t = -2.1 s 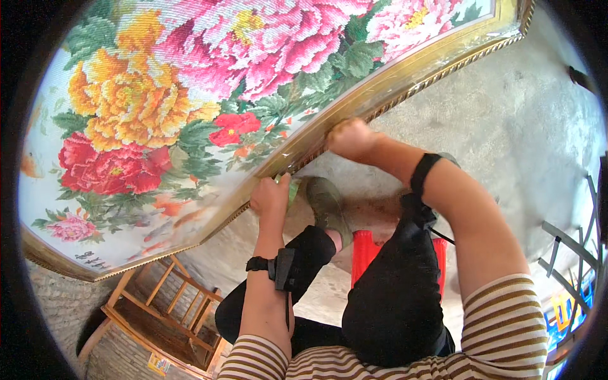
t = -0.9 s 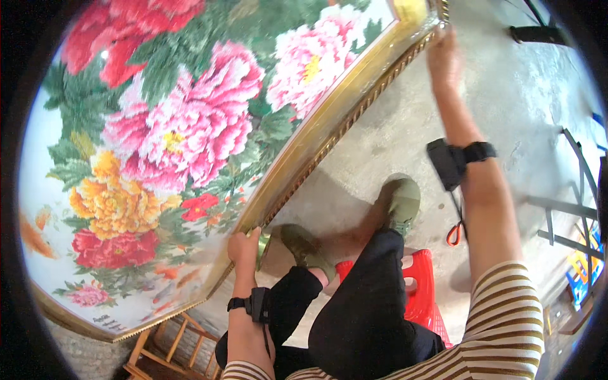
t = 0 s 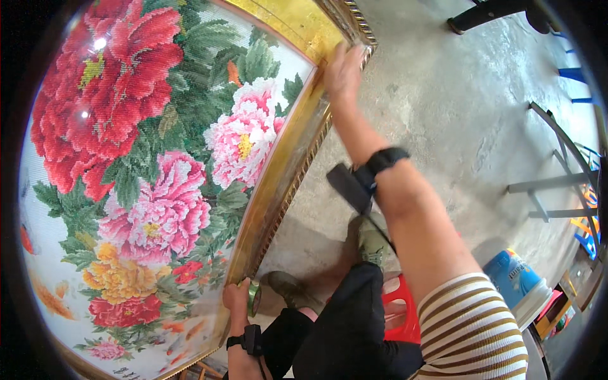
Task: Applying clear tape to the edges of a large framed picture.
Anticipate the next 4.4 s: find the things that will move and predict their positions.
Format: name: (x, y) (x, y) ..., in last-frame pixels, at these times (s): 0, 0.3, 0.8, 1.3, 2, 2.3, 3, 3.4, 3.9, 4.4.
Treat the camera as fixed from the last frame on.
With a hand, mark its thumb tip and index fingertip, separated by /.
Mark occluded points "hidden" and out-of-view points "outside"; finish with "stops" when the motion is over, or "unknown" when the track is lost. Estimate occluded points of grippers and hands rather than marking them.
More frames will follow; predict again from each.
right hand: (337, 47)/(354, 48) (286, 158)/(304, 139) (364, 38)/(362, 43) (264, 244)/(267, 217) (296, 187)/(291, 161) (343, 36)/(363, 33) (356, 41)/(360, 40) (362, 57)/(363, 46) (341, 27)/(347, 26) (356, 32)/(359, 35)

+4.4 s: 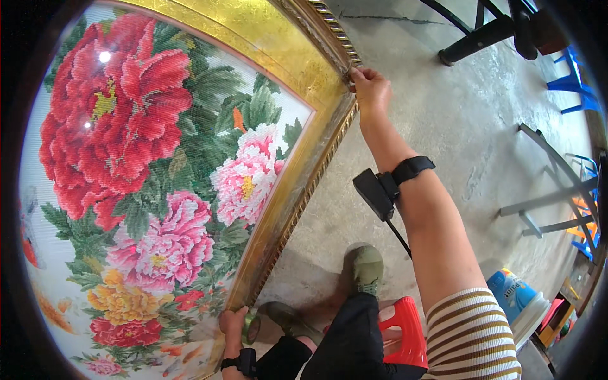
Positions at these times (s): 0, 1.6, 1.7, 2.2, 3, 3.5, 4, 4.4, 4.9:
large gold-framed peony and koi picture: (138, 266) (138, 265) (139, 265) (144, 261) (138, 267) (139, 271) (135, 271) (136, 270) (149, 258)
roll of clear tape with green core: (251, 328) (250, 328) (250, 328) (253, 324) (250, 327) (252, 326) (252, 326) (252, 327) (261, 318)
left hand: (247, 310)/(234, 315) (246, 310)/(234, 317) (246, 309)/(234, 316) (249, 307)/(237, 313) (247, 310)/(234, 314) (249, 309)/(235, 314) (247, 308)/(235, 315) (248, 308)/(235, 315) (258, 299)/(244, 304)
right hand: (352, 71)/(355, 73) (347, 70)/(347, 63) (347, 67)/(348, 64) (358, 74)/(360, 83) (349, 60)/(363, 72) (365, 80)/(376, 89) (280, 234)/(281, 231) (311, 180)/(318, 181) (372, 99)/(376, 80)

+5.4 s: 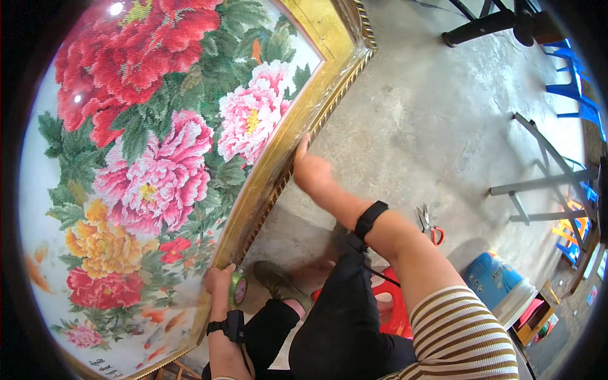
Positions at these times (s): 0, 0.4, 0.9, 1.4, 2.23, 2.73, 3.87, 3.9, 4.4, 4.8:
large gold-framed peony and koi picture: (125, 211) (127, 207) (134, 197) (133, 208) (168, 214) (170, 207) (173, 198) (174, 200) (165, 228) (160, 236)
roll of clear tape with green core: (237, 287) (236, 285) (239, 270) (241, 278) (247, 283) (256, 272) (216, 310) (215, 311) (220, 321) (222, 316)
left hand: (233, 267)/(219, 274) (230, 266)/(217, 270) (236, 263)/(228, 262) (238, 270)/(232, 273) (237, 270)/(230, 270) (268, 279)/(261, 274) (222, 307)/(216, 311) (221, 307)/(217, 311) (215, 302)/(216, 303) (218, 304)/(220, 301)
right hand: (302, 166)/(310, 135) (329, 195)/(316, 185) (463, 324)/(462, 316) (397, 238)/(405, 234) (248, 247)/(256, 232) (246, 245)/(254, 231) (248, 241)/(257, 230) (248, 241)/(257, 230) (243, 251)/(244, 250) (227, 285)/(223, 284)

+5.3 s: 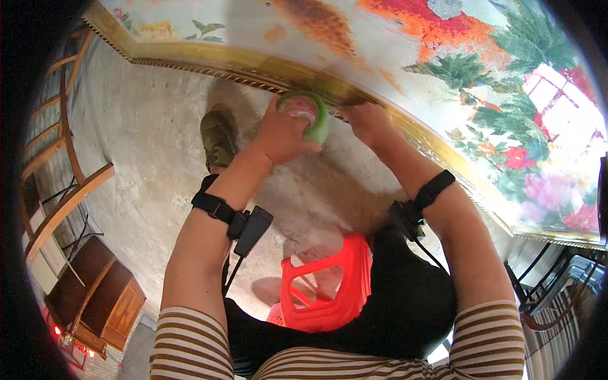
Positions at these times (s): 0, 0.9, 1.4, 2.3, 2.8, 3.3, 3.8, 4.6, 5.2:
large gold-framed peony and koi picture: (485, 81) (482, 72) (478, 61) (478, 63) (493, 70) (490, 72) (491, 79) (461, 88) (449, 84)
roll of clear tape with green core: (302, 117) (205, 87) (210, 93) (212, 93) (206, 90) (205, 90) (203, 95) (216, 106) (215, 106)
left hand: (312, 148)/(303, 127) (254, 77)/(239, 78) (247, 71)/(246, 72) (248, 69)/(246, 69) (250, 71)/(241, 67) (249, 76)/(236, 70) (250, 78)/(237, 71) (238, 83)/(224, 66) (240, 80)/(233, 66)
right hand: (352, 120)/(348, 116) (353, 118)/(352, 120) (303, 103)/(307, 104) (336, 123)/(329, 116) (431, 169)/(418, 152) (348, 141)/(329, 122) (453, 190)/(442, 172) (441, 206)/(444, 187) (455, 198)/(463, 201)

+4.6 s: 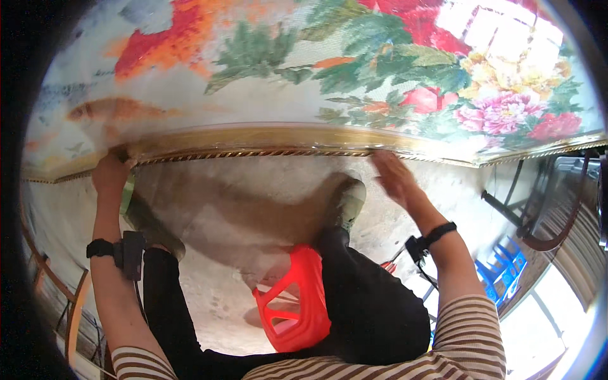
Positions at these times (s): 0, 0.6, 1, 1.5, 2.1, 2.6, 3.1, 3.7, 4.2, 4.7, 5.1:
large gold-framed peony and koi picture: (351, 43) (327, 48) (321, 47) (296, 40) (293, 34) (338, 23) outside outside outside outside outside
roll of clear tape with green core: (126, 193) (123, 196) (124, 195) (115, 200) (112, 201) (136, 188) (123, 185) (127, 189) (153, 178) (124, 188) (84, 187)
left hand: (131, 163)/(116, 154) (131, 162)/(121, 150) (129, 160)/(117, 154) (126, 164)/(108, 163) (119, 169)/(105, 163) (143, 154)/(123, 153) (146, 152)/(136, 151) (138, 156)/(138, 157) (171, 189)/(153, 178) (137, 210)/(128, 202) (98, 187)/(86, 181)
right hand: (379, 178)/(374, 158) (395, 161)/(405, 160) (382, 153)/(383, 153) (458, 164)/(456, 167) (443, 168)/(452, 163) (364, 159)/(367, 157) (235, 151)/(242, 145) (162, 146)/(166, 144) (155, 146)/(164, 139) stops

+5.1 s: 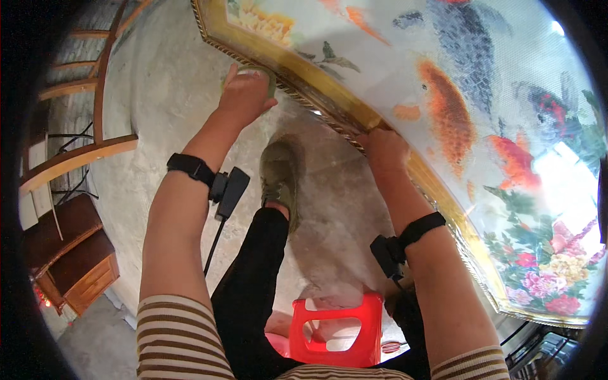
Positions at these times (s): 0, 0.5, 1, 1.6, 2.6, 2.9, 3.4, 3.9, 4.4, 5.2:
large gold-framed peony and koi picture: (523, 142) (506, 152) (486, 148) (483, 149) (430, 72) (489, 60) (519, 85) (531, 85) (531, 77) (457, 68)
roll of clear tape with green core: (255, 84) (239, 89) (239, 86) (238, 87) (257, 91) (255, 85) (251, 75) (253, 90) (250, 87) (269, 103)
red plastic stool: (336, 331) (336, 331) (336, 331) (336, 331) (311, 350) (282, 349) stops
red-handled scissors: (392, 347) (392, 347) (392, 347) (392, 347) (392, 347) (392, 347) (392, 347) (401, 348) (358, 325) (301, 308)
left hand: (272, 102)/(262, 81) (281, 96)/(264, 91) (284, 94)/(265, 93) (284, 94)/(263, 93) (288, 86)/(270, 72) (285, 85)/(270, 67) (279, 72)/(267, 49) (280, 82)/(261, 67) (276, 81)/(258, 65) (296, 99)/(289, 84)
right hand: (364, 140)/(375, 145) (368, 157)/(369, 160) (323, 150)/(324, 143) (435, 232)/(438, 222) (327, 342)/(334, 348) (281, 338)/(285, 339) (388, 342)/(391, 346) (393, 340)/(402, 343) (341, 305)/(353, 310) (310, 113)/(333, 116)

